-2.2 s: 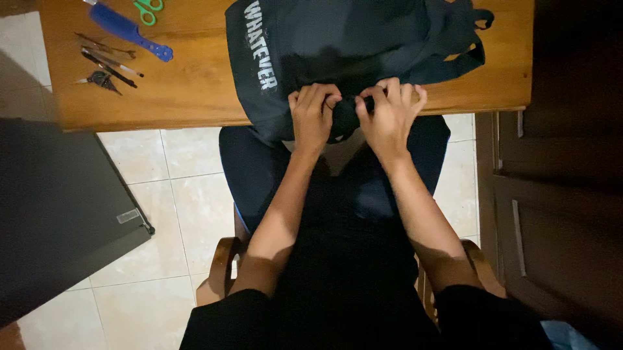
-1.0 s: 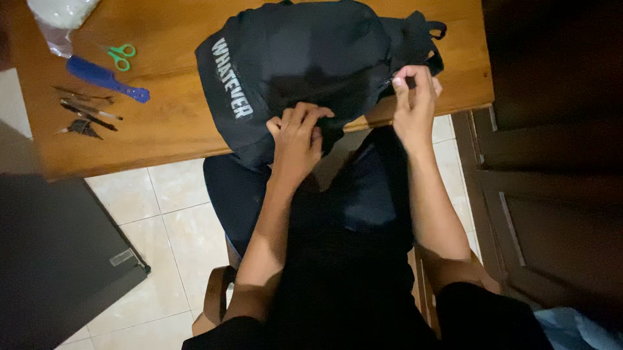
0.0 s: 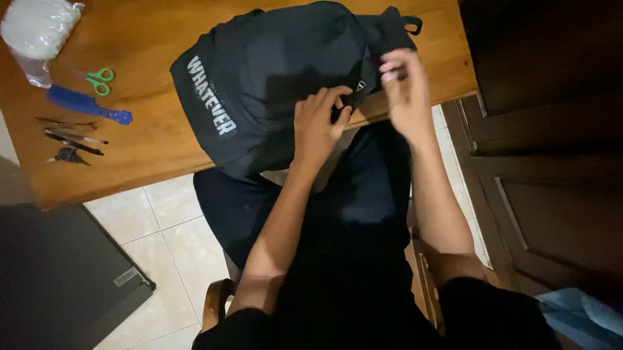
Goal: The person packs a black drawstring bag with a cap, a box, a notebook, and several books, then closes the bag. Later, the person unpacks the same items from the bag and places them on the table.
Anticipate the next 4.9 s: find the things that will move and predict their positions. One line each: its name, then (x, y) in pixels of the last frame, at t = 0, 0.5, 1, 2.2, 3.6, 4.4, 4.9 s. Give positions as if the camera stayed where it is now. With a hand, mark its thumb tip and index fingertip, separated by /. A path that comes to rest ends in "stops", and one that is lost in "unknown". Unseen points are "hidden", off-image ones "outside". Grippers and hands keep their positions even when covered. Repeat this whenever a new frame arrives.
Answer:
left hand: (350, 110)/(349, 94) (357, 99)/(352, 99) (362, 106)/(350, 93) (366, 103)/(359, 92) (358, 112)/(346, 96) (351, 122)/(343, 118) (275, 126)/(286, 133)
right hand: (387, 72)/(387, 62) (365, 91)/(368, 90) (382, 81)/(382, 82) (397, 65)/(396, 66) (393, 66)/(395, 66) (380, 46)/(383, 44) (397, 41)/(398, 40)

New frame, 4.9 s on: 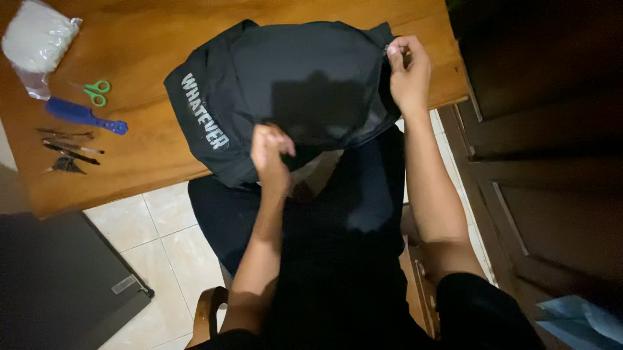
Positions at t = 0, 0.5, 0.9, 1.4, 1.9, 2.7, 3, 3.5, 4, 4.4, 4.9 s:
black backpack: (282, 93) (287, 91) (280, 97) (275, 106) (277, 107) (283, 115) (291, 108) (294, 102) (284, 107) (296, 116) (296, 116)
camouflage cap: hidden hidden hidden hidden (285, 90) (285, 90) (285, 90) (264, 96) (269, 92) (288, 73) (260, 104)
left hand: (271, 132)/(282, 140) (237, 100)/(211, 80) (374, 102)/(356, 91) (332, 145)/(324, 139) (233, 136)/(238, 147) (170, 160)/(187, 161) (214, 147)/(174, 145) (180, 123)/(172, 125) (222, 124)/(201, 103) (234, 124)/(201, 81) (209, 120)/(245, 102)
right hand: (392, 47)/(393, 47) (392, 52)/(392, 55) (378, 76)/(377, 77) (338, 46)/(341, 46) (289, 52)/(293, 49) (238, 32)/(241, 33) (231, 36)/(234, 34) (280, 134)/(276, 80) (298, 107)/(293, 98) (335, 83)/(337, 78) (305, 117)/(306, 88)

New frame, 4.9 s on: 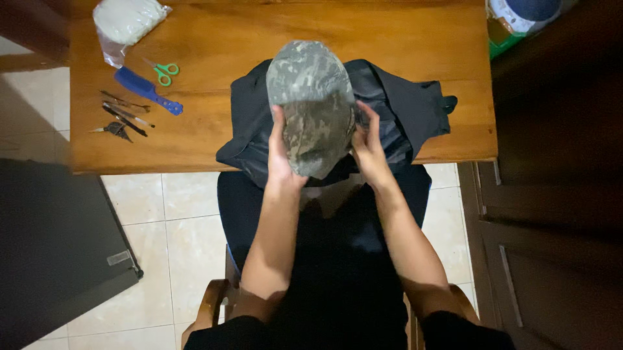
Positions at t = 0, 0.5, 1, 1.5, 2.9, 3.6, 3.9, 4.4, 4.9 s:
black backpack: (350, 126) (350, 126) (350, 126) (350, 126) (350, 126) (350, 126) (350, 126) (338, 119) (337, 112)
camouflage cap: (311, 109) (317, 107) (374, 8) outside (388, 1) stops
white and orange phone box: hidden hidden (323, 99) (322, 87) (342, 84) (313, 33) outside (332, 8) (330, 5)
white book with yellow spine: hidden hidden (322, 118) (322, 118) (322, 118) (322, 118) (322, 118) (322, 118) (309, 99)
left hand: (273, 110)/(305, 103) (240, 86)/(274, 76) (307, 68)/(303, 50) (310, 98)/(328, 73) (321, 105)/(307, 64) (300, 49)/(289, 34) (316, 78)/(300, 42) (304, 91)/(306, 61) (275, 82)/(287, 65)
right hand: (352, 129)/(360, 104) (388, 130)/(380, 118) (410, 54)/(412, 52) (387, 44)/(397, 33) (354, 99)/(363, 64) (333, 84)/(343, 59) (347, 29)/(354, 18) (342, 33)/(346, 23) (328, 87)/(328, 74)

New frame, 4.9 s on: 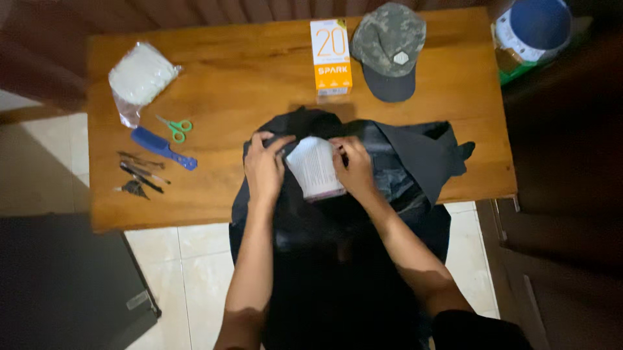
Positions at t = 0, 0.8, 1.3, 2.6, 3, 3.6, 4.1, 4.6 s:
black backpack: (346, 177) (349, 184) (341, 170) (333, 166) (333, 166) (333, 166) (323, 184) (311, 187)
small yellow box: hidden (309, 143) (306, 133) (347, 103) (339, 64) stops
white book with yellow spine: (315, 168) (329, 181) (329, 181) (329, 181) (329, 181) (317, 167) (305, 183) (295, 191)
left hand: (280, 153)/(291, 137) (294, 162)/(297, 132) (289, 142)/(296, 114) (330, 137)/(312, 99) (332, 160)/(328, 128) (292, 200)/(299, 165) (268, 206)/(268, 162) (295, 227)/(291, 197)
right hand: (334, 152)/(334, 139) (327, 157)/(325, 140) (310, 143)/(314, 119) (346, 121)/(356, 99) (341, 78)/(351, 56) (345, 156)/(346, 133) (334, 204)/(336, 179) (306, 204)/(324, 193)

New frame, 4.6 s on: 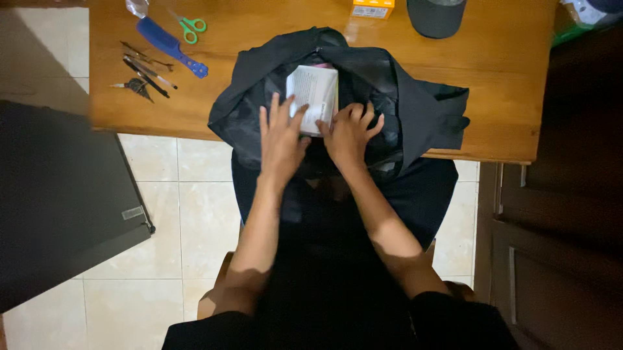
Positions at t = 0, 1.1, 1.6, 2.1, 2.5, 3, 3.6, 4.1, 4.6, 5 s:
black backpack: (326, 102) (326, 102) (326, 102) (333, 104) (312, 103) (290, 99) (291, 101) (289, 97) stops
white book with yellow spine: (312, 99) (335, 92) (457, 79) (489, 82) (483, 85) stops
stack of books with purple cover: hidden hidden (334, 91) (334, 91) (334, 91) (334, 91) (259, 97) (268, 97) (272, 98) (297, 99)
left hand: (305, 141)/(307, 106) (296, 100)/(299, 97) (405, 114)/(398, 81) (422, 162)/(443, 120) (377, 124)/(396, 104) (346, 123)/(347, 92) (244, 123)/(230, 80) (261, 129)/(249, 89) (267, 120)/(249, 87) (270, 116)/(250, 84)
right hand: (319, 123)/(339, 116) (354, 121)/(375, 93) (484, 118)/(487, 110) (517, 116)/(533, 107) (405, 116)/(435, 94) (366, 107)/(382, 84) (274, 96)/(283, 84) (268, 96)/(287, 76) (273, 100)/(284, 83) (326, 95)/(340, 71)

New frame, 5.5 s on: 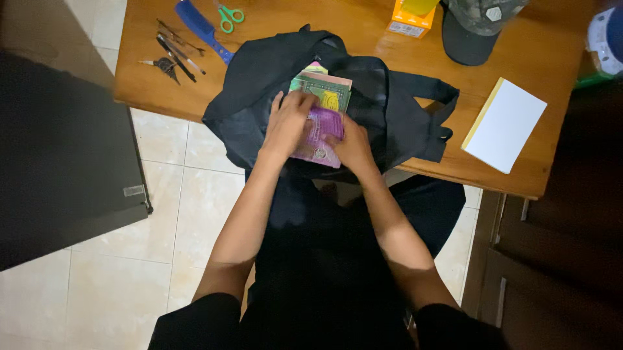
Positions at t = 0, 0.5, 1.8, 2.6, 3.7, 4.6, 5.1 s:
stack of books with purple cover: (319, 134) (322, 127) (382, 107) (540, 128) (539, 123) (539, 123) hidden
stack of books with green cover: hidden hidden (298, 111) (298, 111) (322, 114) (421, 104) (506, 118)
left hand: (307, 120)/(317, 97) (307, 118)/(306, 94) (359, 117)/(345, 90) (510, 167)/(516, 144) (347, 159)/(345, 120) (416, 132)/(409, 107) (484, 164)/(491, 136)
right hand: (321, 137)/(328, 111) (326, 131)/(341, 86) (396, 125)/(418, 104) (527, 144)/(530, 145) (344, 119)/(363, 103) (451, 141)/(461, 130) (528, 138)/(547, 137)

